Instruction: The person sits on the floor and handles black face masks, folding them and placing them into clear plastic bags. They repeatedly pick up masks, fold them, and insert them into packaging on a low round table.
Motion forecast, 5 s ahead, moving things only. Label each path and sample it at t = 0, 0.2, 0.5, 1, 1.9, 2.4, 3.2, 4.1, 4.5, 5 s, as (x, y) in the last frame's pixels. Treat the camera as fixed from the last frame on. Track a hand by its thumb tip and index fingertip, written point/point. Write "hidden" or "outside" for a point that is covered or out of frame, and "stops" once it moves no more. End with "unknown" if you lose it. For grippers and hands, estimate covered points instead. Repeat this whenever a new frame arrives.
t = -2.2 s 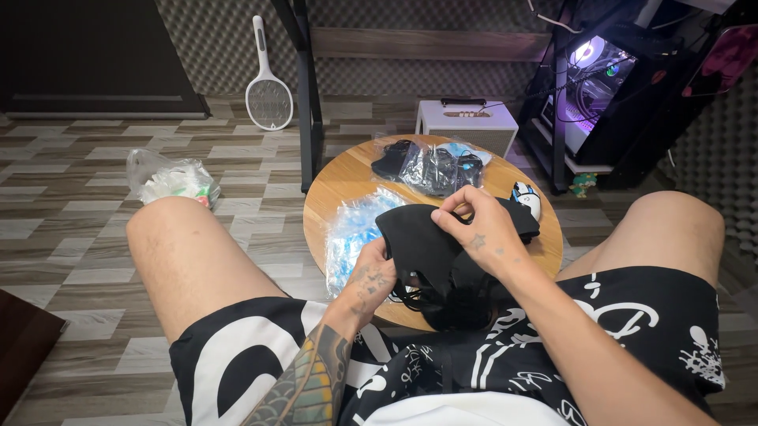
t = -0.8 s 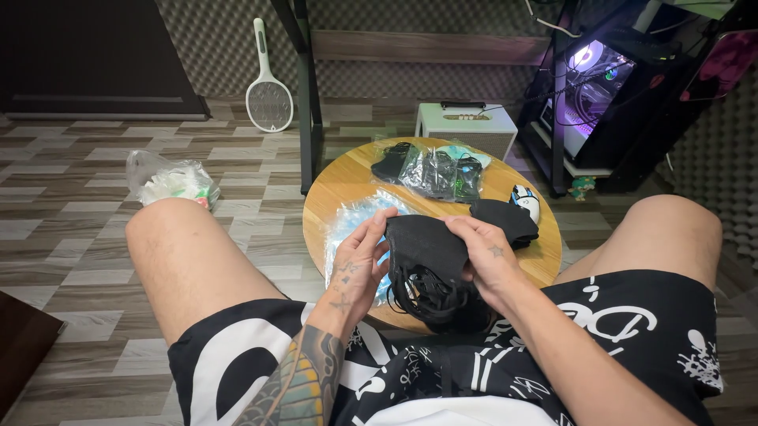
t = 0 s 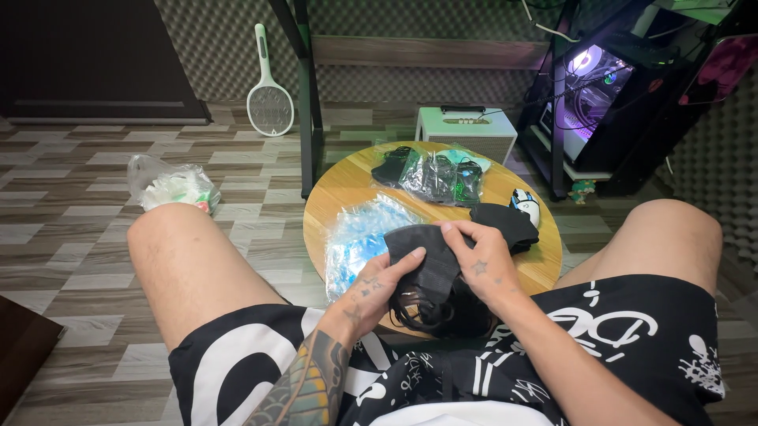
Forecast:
stack of black face masks: (422, 263) (418, 254) (403, 248) (400, 247) (395, 244) (413, 254) (419, 250) (424, 256) (436, 243) (512, 223)
black face mask: hidden hidden (460, 263) (464, 263) (454, 247) (425, 249) (427, 246) hidden hidden hidden
left hand: (433, 245)/(433, 259) (419, 240)/(418, 250) (404, 235)/(400, 243) (400, 236)/(396, 242) (409, 233)/(404, 244) (431, 248)/(423, 251) (412, 217)/(424, 246) (384, 211)/(397, 208) (422, 227)/(413, 219) (348, 255)/(333, 251)
right hand: (443, 223)/(435, 226) (464, 211)/(451, 220) (484, 247)/(491, 237) (483, 256)/(493, 241) (471, 218)/(467, 211) (436, 232)/(443, 228) (447, 208)/(432, 205) (449, 229)/(438, 231) (471, 198)/(464, 206) (516, 216)/(527, 221)

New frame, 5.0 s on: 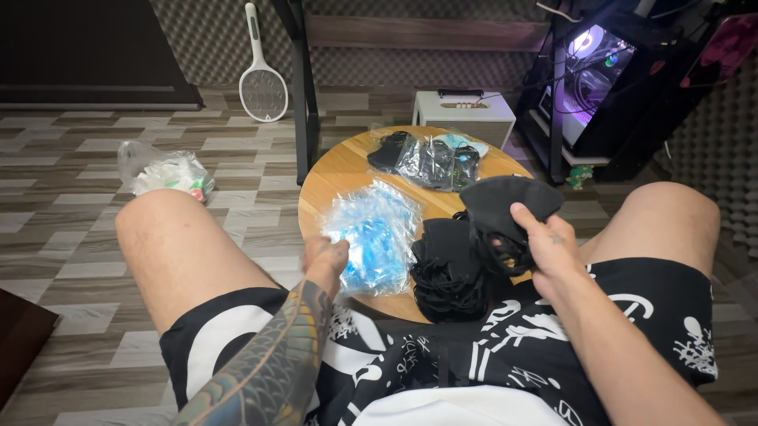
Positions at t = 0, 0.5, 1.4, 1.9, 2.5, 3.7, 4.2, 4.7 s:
stack of black face masks: (507, 213) (499, 217) (497, 218) (477, 210) (480, 210) (486, 189) (483, 193) (471, 194)
clear plastic bag: (372, 237) (372, 237) (369, 238) (391, 174) (430, 173) (447, 192) (479, 189) (482, 196)
left hand: (343, 246)/(328, 242) (356, 260)/(338, 268) (334, 251)/(330, 248) (382, 153)/(358, 152) (400, 153)/(406, 124) (461, 164)/(488, 131) (473, 84)/(455, 16) (477, 190)/(468, 194)
right hand: (511, 206)/(523, 210) (499, 207)/(508, 212) (495, 207)/(502, 215) (489, 196)/(472, 205) (484, 204)/(482, 191) (482, 182)/(464, 188) (500, 178)/(487, 205) (492, 184)/(456, 188)

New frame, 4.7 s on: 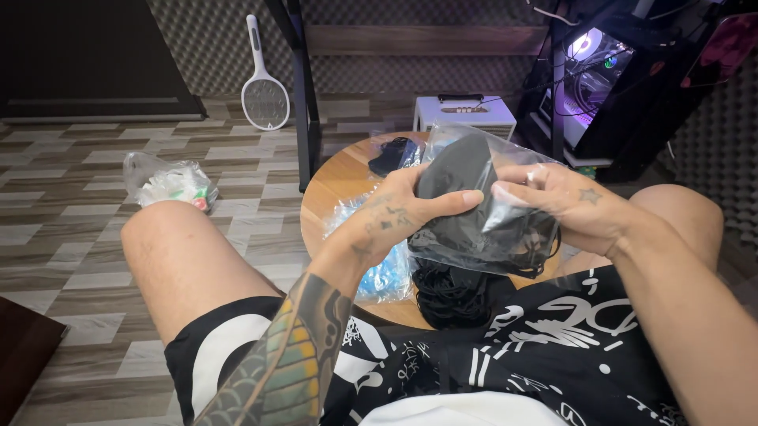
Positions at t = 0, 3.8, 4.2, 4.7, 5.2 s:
left hand: (479, 196)/(471, 200) (400, 259)/(403, 256) (390, 262)/(399, 262) stops
right hand: (494, 188)/(459, 193) outside/(732, 175) (509, 225)/(511, 221) (473, 262)/(480, 239) (483, 253)/(491, 241)

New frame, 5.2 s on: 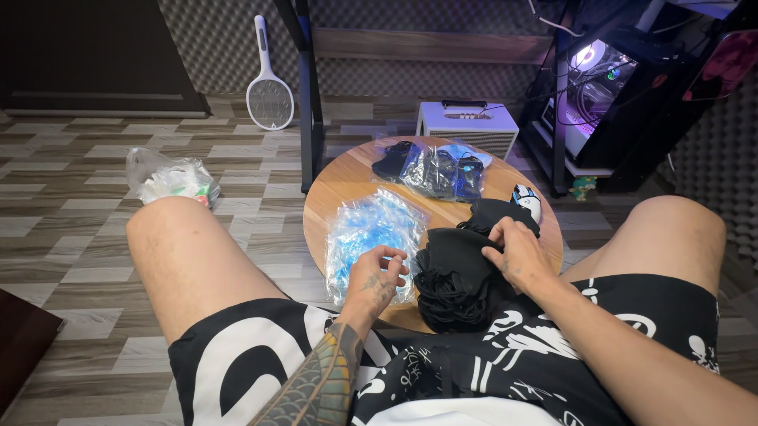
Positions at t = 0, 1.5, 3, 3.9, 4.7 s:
stack of black face masks: (459, 256) (426, 255) (393, 239) (418, 246) (395, 241)
black face mask: hidden hidden (468, 233) (426, 244) hidden
left hand: (397, 259)/(406, 259) (431, 238)/(422, 246) (377, 228)/(377, 231) (412, 229)/(424, 240) (387, 230)/(384, 233)
right hand: (487, 253)/(494, 242) (450, 228)/(448, 224) (492, 213)/(491, 204) (443, 223)/(447, 221) (472, 260)/(485, 239)

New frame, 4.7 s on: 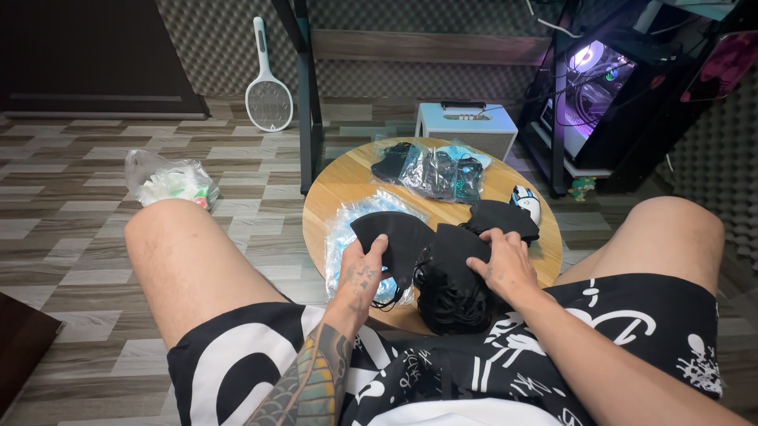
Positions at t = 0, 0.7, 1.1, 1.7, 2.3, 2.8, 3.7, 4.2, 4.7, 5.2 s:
stack of black face masks: (394, 241) (390, 240) (389, 237) (422, 249) (429, 249) (426, 248) (382, 235) (380, 234) (404, 245) (417, 249)
black face mask: (457, 253) (475, 235) (440, 237) (429, 247) (431, 246) (428, 246) hidden hidden hidden hidden
black face mask: hidden hidden hidden hidden hidden hidden (457, 256) (472, 240) (421, 245) (423, 246)
left hand: (386, 231)/(384, 234) (385, 231)/(384, 234) (398, 225)/(401, 236) (402, 209)/(431, 230) (386, 208)/(401, 209) (385, 208)/(401, 206) (372, 228)/(373, 238) (372, 227)/(370, 236) (416, 231)/(418, 244) (389, 197)/(419, 227)
right hand: (472, 261)/(485, 239) (502, 215)/(500, 209) (452, 207)/(451, 197) (435, 223)/(441, 215) (450, 213)/(442, 210) (444, 216)/(437, 212) (473, 258)/(481, 238) (493, 217)/(493, 212) (431, 221)/(435, 214) (431, 223)/(437, 216)

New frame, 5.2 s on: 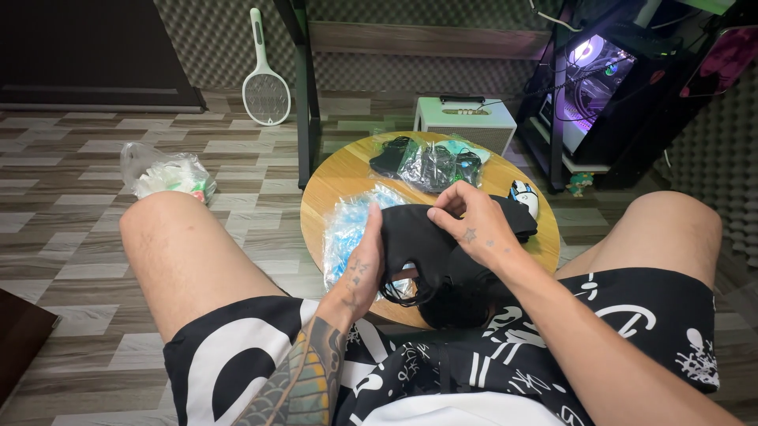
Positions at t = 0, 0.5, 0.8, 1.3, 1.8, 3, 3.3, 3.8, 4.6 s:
stack of black face masks: (417, 245) (420, 245) (421, 246) (420, 243) (376, 229) (382, 227) (382, 227) (379, 227) (405, 241)
black face mask: hidden hidden hidden hidden (455, 254) (458, 248) (460, 245) (477, 216) (414, 237)
left hand: (389, 192)/(419, 222) (393, 205)/(413, 217) (381, 207)/(391, 201) (403, 205)/(417, 221) (369, 223)/(372, 235) (374, 221)/(374, 229) (376, 221)/(376, 228) (372, 221)/(375, 229) (420, 223)/(424, 237)
right hand: (431, 218)/(436, 211) (440, 207)/(429, 208) (443, 212)/(429, 212) (435, 205)/(424, 200) (462, 242)/(469, 228) (476, 248)/(487, 235) (480, 243)/(489, 231) (503, 191)/(500, 182) (432, 215)/(441, 211)

